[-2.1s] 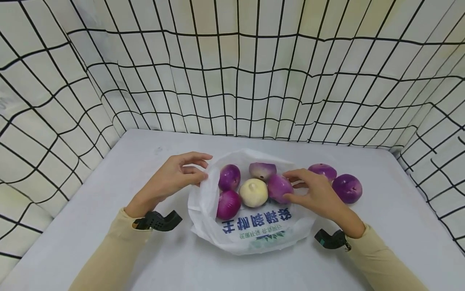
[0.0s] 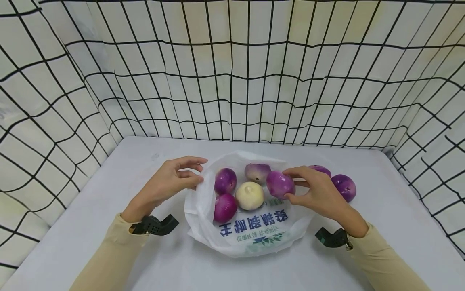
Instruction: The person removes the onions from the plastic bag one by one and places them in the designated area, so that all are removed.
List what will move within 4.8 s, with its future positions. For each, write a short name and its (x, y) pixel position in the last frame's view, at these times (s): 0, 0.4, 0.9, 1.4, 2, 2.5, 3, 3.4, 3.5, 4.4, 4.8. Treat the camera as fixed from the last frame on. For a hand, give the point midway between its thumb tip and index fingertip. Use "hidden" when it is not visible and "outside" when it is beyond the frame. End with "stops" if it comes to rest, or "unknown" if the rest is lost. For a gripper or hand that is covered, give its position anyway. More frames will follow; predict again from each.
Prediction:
purple onion with a pale side: (280, 185) (284, 182) (283, 179) (295, 172) (320, 169) (339, 170) (353, 168) (361, 166) (363, 165) (369, 167) (372, 169)
right hand: (276, 186) (278, 184) (282, 180) (295, 176) (318, 174) (335, 173) (346, 171) (351, 169) (354, 168) (360, 168) (362, 171)

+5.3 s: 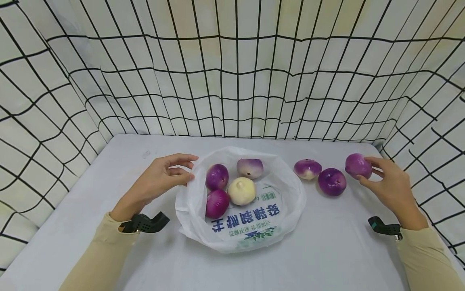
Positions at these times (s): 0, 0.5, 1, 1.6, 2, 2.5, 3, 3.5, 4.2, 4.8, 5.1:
purple onion with a pale side: (358, 167) (357, 170) (358, 171) (344, 172) stops
right hand: (351, 168) (349, 171) (350, 173) (350, 173) (352, 172) (347, 168) (331, 167) (308, 164) (279, 165) (247, 180) (239, 186)

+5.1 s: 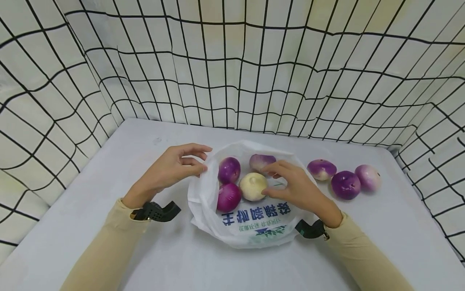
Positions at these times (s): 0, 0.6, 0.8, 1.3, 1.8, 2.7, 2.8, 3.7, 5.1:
white onion: (254, 187) (253, 187) (254, 186) (253, 186) (253, 185) (256, 182) (256, 180) (266, 171) (305, 170)
right hand: (253, 182) (249, 186) (248, 187) (246, 187) (245, 188) (249, 185) (250, 184) (261, 174) (300, 176)

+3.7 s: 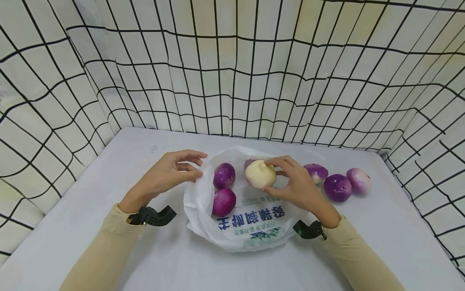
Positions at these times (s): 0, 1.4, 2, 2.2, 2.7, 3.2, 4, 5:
white onion: (260, 175) (298, 175) (311, 182) (316, 185) (327, 189) (331, 193) (327, 200) (322, 201)
right hand: (255, 177) (293, 178) (305, 184) (309, 187) (320, 193) (322, 196) (315, 202) (308, 203)

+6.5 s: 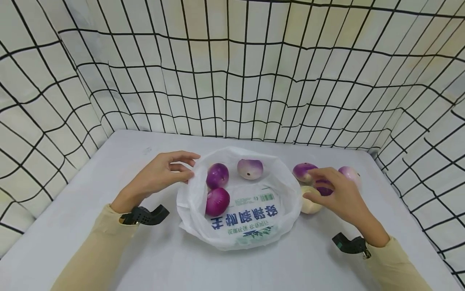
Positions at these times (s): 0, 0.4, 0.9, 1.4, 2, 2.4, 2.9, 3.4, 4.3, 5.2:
right hand: (298, 185) (288, 177) (270, 172) (254, 167) (235, 167) (224, 176) (218, 186) (213, 194) (210, 200) (213, 198)

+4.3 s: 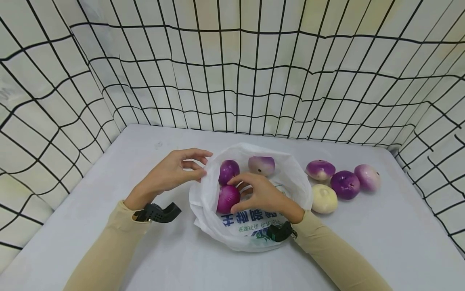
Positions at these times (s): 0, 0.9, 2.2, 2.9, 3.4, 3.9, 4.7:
magenta onion: (228, 199) (230, 196) (241, 184) (252, 182) (255, 178) (272, 179) (294, 183)
right hand: (221, 197) (223, 195) (237, 182) (248, 180) (252, 177) (268, 179) (291, 182)

